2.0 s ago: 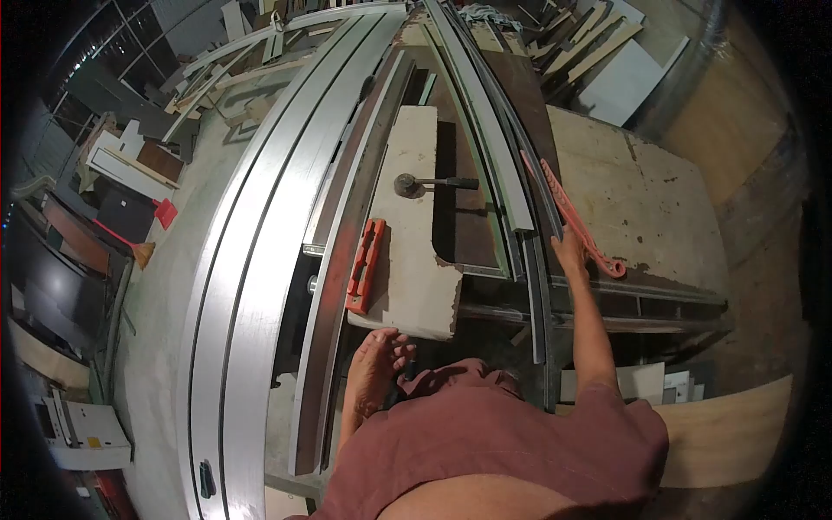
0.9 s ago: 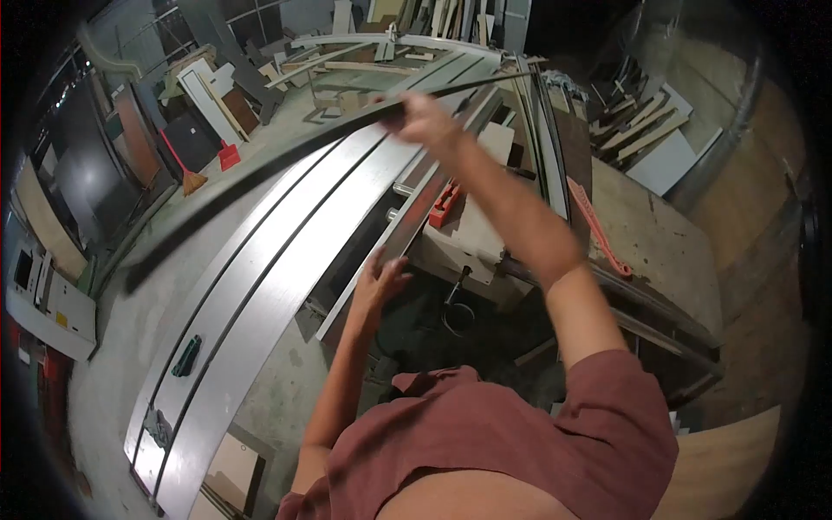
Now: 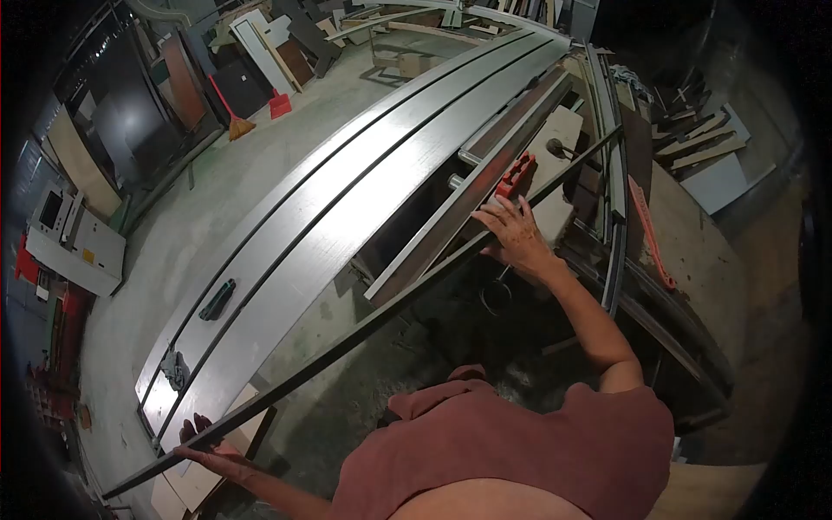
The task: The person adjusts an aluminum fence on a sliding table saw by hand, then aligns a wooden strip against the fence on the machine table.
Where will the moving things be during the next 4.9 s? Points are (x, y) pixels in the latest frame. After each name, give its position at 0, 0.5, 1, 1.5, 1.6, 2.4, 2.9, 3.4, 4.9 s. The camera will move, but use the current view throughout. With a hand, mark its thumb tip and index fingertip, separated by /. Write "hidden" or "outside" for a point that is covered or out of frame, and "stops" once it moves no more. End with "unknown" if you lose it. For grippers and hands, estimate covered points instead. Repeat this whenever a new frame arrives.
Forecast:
long thin dark wooden strip: (406, 296) (371, 290) (391, 321) (377, 328) (374, 333) (378, 333) (403, 287) (420, 272) (425, 273)
left hand: (174, 449)/(181, 423) (223, 428)/(226, 379) (225, 504)/(223, 487) outside/(204, 507) outside/(204, 511) (212, 509)/(211, 486) (227, 453)/(228, 426) (246, 449)/(252, 423) (347, 345)/(354, 339)
right hand: (492, 241)/(479, 212) (357, 308)/(346, 300) (429, 286)/(413, 271) (393, 324)/(385, 306) (390, 331)/(381, 314) (392, 332)/(387, 318) (434, 240)/(443, 235) (436, 229)/(450, 228) (502, 144)/(512, 148)

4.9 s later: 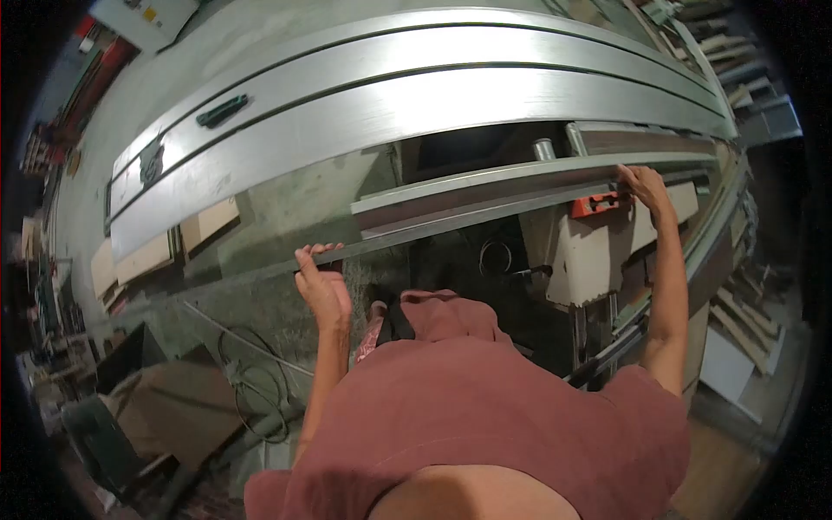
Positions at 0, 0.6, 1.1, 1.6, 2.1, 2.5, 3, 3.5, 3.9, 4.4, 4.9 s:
long thin dark wooden strip: (435, 226) (412, 235) (433, 224) (436, 224) (473, 215) (483, 217) (476, 216) (476, 214) (484, 216) (459, 221) (460, 223)
left hand: (297, 253)/(311, 246) (340, 243)/(354, 235) (214, 308)/(235, 285) (168, 299)/(176, 274) (243, 275)/(263, 257) (318, 262)/(337, 264) (381, 242)/(396, 249) (423, 231)/(428, 236) (445, 227)/(457, 237) (422, 246)/(431, 248) (164, 332)/(178, 320)
right hand: (622, 166)/(625, 177) (435, 246)/(430, 218) (441, 234)/(446, 220) (461, 234)/(467, 213) (559, 184)/(572, 191) (607, 172)/(617, 185) (635, 164)/(644, 178) (647, 163)/(652, 172) (622, 167)/(626, 157) (519, 217)/(517, 200) (518, 218)/(517, 201)

